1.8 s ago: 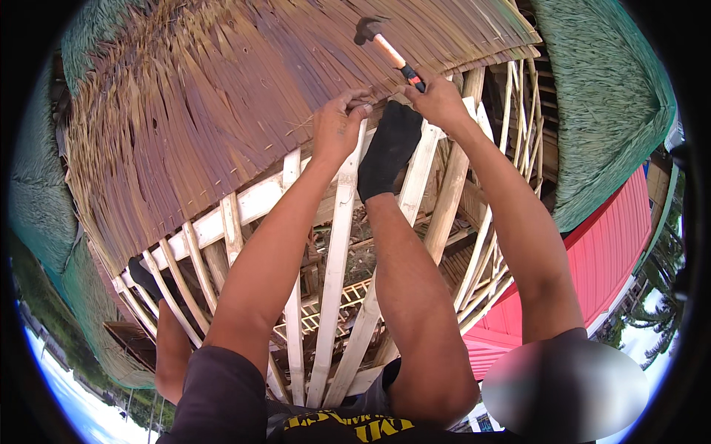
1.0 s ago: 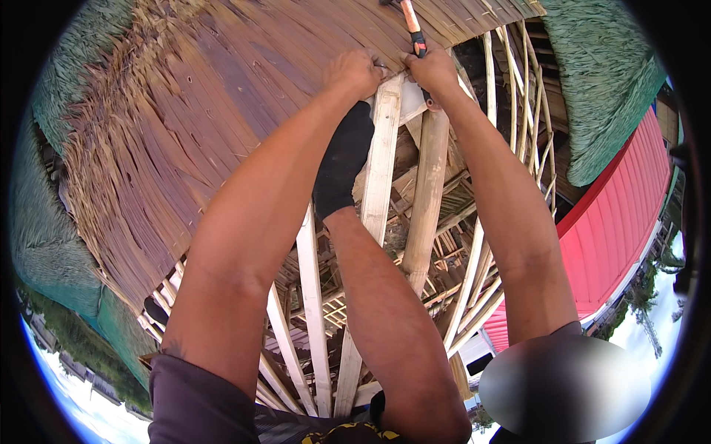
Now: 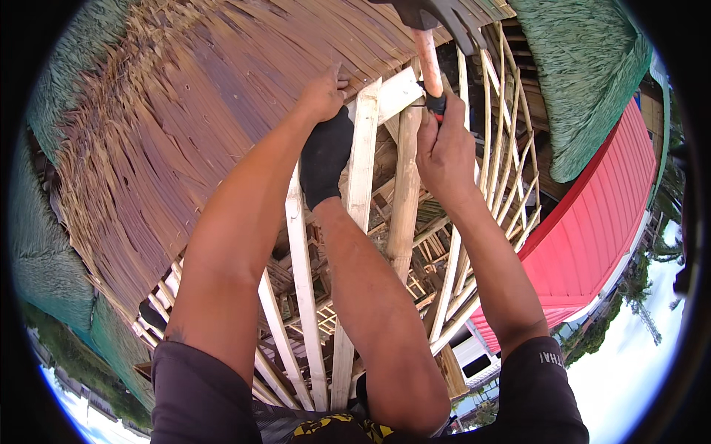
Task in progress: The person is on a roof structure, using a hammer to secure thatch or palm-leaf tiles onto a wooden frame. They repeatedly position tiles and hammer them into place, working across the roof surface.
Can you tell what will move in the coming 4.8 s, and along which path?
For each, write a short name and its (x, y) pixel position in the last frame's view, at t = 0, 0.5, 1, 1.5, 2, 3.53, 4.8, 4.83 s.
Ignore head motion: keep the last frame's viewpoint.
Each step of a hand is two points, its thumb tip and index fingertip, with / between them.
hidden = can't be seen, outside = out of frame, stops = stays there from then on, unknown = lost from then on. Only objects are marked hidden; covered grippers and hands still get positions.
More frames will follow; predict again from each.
claw hammer with orange and black handle: (429, 61) (195, 322) outside outside outside (313, 147) (286, 167) (284, 165)
left hand: (345, 96)/(338, 66) (212, 331)/(198, 305) outside (316, 427)/(308, 421) outside (288, 140)/(284, 134) (287, 215)/(289, 199) (283, 215)/(287, 201)
right hand: (417, 110)/(426, 102) (265, 363)/(273, 328) outside/(282, 438) outside/(287, 442) outside (326, 194)/(340, 186) (285, 200)/(297, 208) (282, 200)/(294, 207)

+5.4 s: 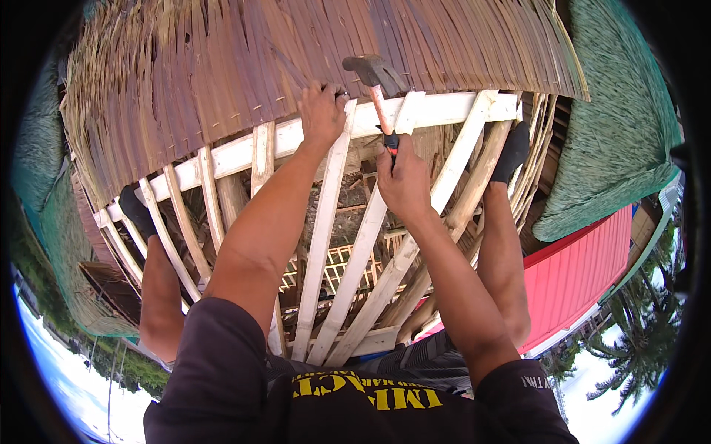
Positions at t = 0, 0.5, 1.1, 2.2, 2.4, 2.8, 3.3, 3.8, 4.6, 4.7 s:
claw hammer with orange and black handle: (380, 109) (371, 102) (256, 228) (193, 375) (205, 375) (224, 393) (217, 400) (215, 406) (193, 423) (194, 421)
brown palm-leaf thatch panel: (111, 289) (111, 289) (111, 289) (111, 289) (226, 349) (230, 343) (225, 364) (222, 396) (208, 399) (214, 386)
left hand: (343, 98)/(340, 92) (310, 136)/(308, 120) (254, 255)/(251, 236) (207, 377)/(201, 374) (239, 371)/(231, 372) (258, 360)/(237, 361) (257, 382)/(244, 384) (228, 433)/(220, 432) outside/(195, 443) (209, 433)/(197, 433)
right hand: (379, 146)/(392, 147) (374, 142)/(390, 144) (271, 265)/(285, 255) (212, 384)/(209, 374) (220, 383)/(217, 374) (237, 399)/(233, 392) (232, 406)/(228, 397) (230, 412)/(225, 403) (210, 425)/(199, 424) (211, 420)/(194, 422)

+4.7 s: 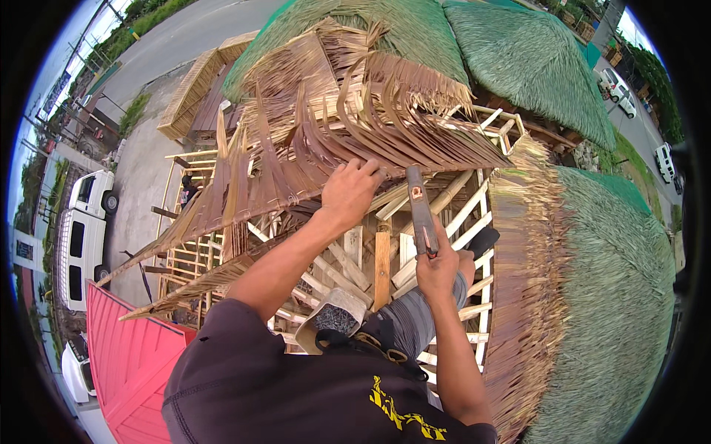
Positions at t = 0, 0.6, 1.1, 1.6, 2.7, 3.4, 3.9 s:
claw hammer with orange and black handle: (422, 213) (356, 155) (442, 101) (498, 159) (467, 221) (556, 300) (532, 381)
brown palm-leaf thatch panel: (306, 161) (287, 211) (322, 204) (361, 221) (379, 144) (436, 213) (474, 236)
left hand: (367, 184)/(383, 167) (338, 242)/(345, 220) (298, 296)/(290, 282) (392, 296)/(393, 260) (377, 221)/(374, 196) (387, 228)/(396, 213) (442, 222)/(453, 206)
right hand: (418, 248)/(429, 219) (366, 186)/(365, 175) (436, 145)/(439, 133) (487, 193)/(493, 178) (453, 204)/(458, 203) (538, 280)/(542, 282) (535, 359)/(538, 364)

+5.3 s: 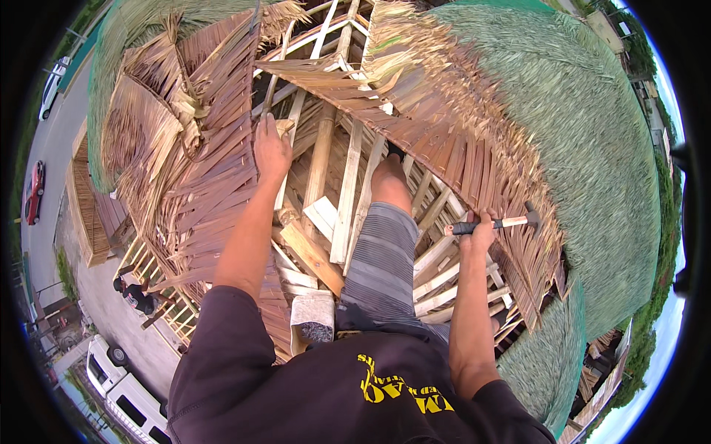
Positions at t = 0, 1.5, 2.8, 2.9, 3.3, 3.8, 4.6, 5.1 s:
claw hammer with orange and black handle: (502, 223) (464, 205) (460, 221) (462, 223) (533, 232) (484, 196) (460, 198) (446, 180)
brown palm-leaf thatch panel: (428, 144) (440, 172) (433, 182) (434, 184) (492, 159) (473, 128) (456, 154) (460, 153)
left hand: (285, 140)/(274, 118) (316, 335)/(316, 330) (339, 243)/(335, 239) (351, 198)/(347, 192) (464, 105)/(459, 100) (438, 112)/(435, 110) (420, 148)/(423, 146) (429, 161)/(429, 157)
right hand: (483, 210)/(488, 209) (449, 189)/(448, 195) (445, 205)/(443, 211) (445, 207)/(445, 213) (522, 208)/(522, 213) (472, 183)/(473, 188) (447, 192)/(449, 195) (442, 190)/(444, 193)

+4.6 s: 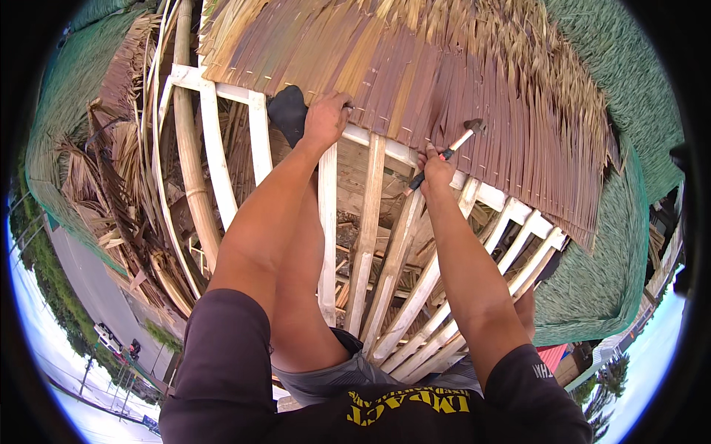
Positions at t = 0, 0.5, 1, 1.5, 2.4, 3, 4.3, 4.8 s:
claw hammer with orange and black handle: (453, 148) (411, 152) (401, 145) (421, 147) (252, 363) (266, 366) (204, 290) (253, 93)
brown palm-leaf thatch panel: (411, 89) (416, 91) (437, 99) stops
left hand: (345, 111)/(349, 104) (370, 124)/(369, 115) (372, 128)/(371, 120) (361, 126)/(367, 117) (282, 415)/(286, 409) (316, 392)/(317, 386) (233, 342)/(221, 312) (206, 143)/(214, 130)
right hand: (429, 145)/(434, 149) (408, 180)/(416, 175) (405, 178)/(413, 176) (406, 177)/(413, 176) (275, 383)/(282, 366) (286, 384)/(294, 368) (228, 332)/(238, 328) (257, 132)/(271, 132)

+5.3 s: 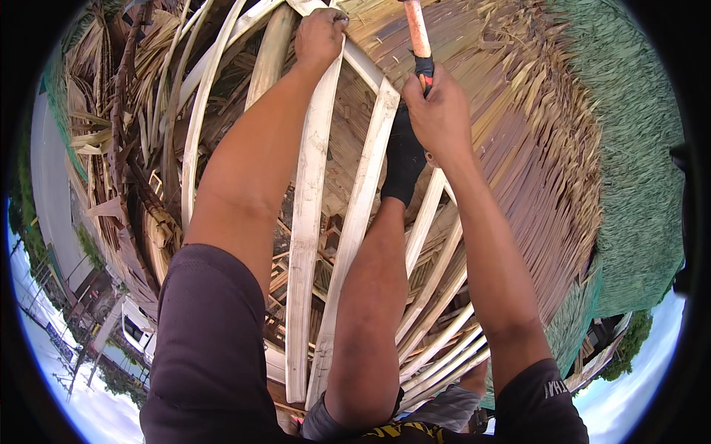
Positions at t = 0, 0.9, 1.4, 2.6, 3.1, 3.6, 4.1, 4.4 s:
claw hammer with orange and black handle: (419, 39) (392, 38) (452, 130) (474, 121) (455, 140) (494, 281) (480, 203) (473, 192)
left hand: (343, 20)/(340, 16) (331, 39)/(336, 16) (408, 135)/(409, 124) (370, 73)/(392, 56) (376, 118)/(393, 94) (465, 294)/(475, 286) (435, 152)/(437, 141) (437, 151)/(438, 140)
right hand: (409, 82)/(421, 89) (384, 69)/(395, 80) (428, 137)/(431, 150) (443, 133)/(451, 140) (436, 179)/(442, 193) (474, 288)/(468, 294) (471, 235)/(462, 239) (469, 218)/(468, 221)

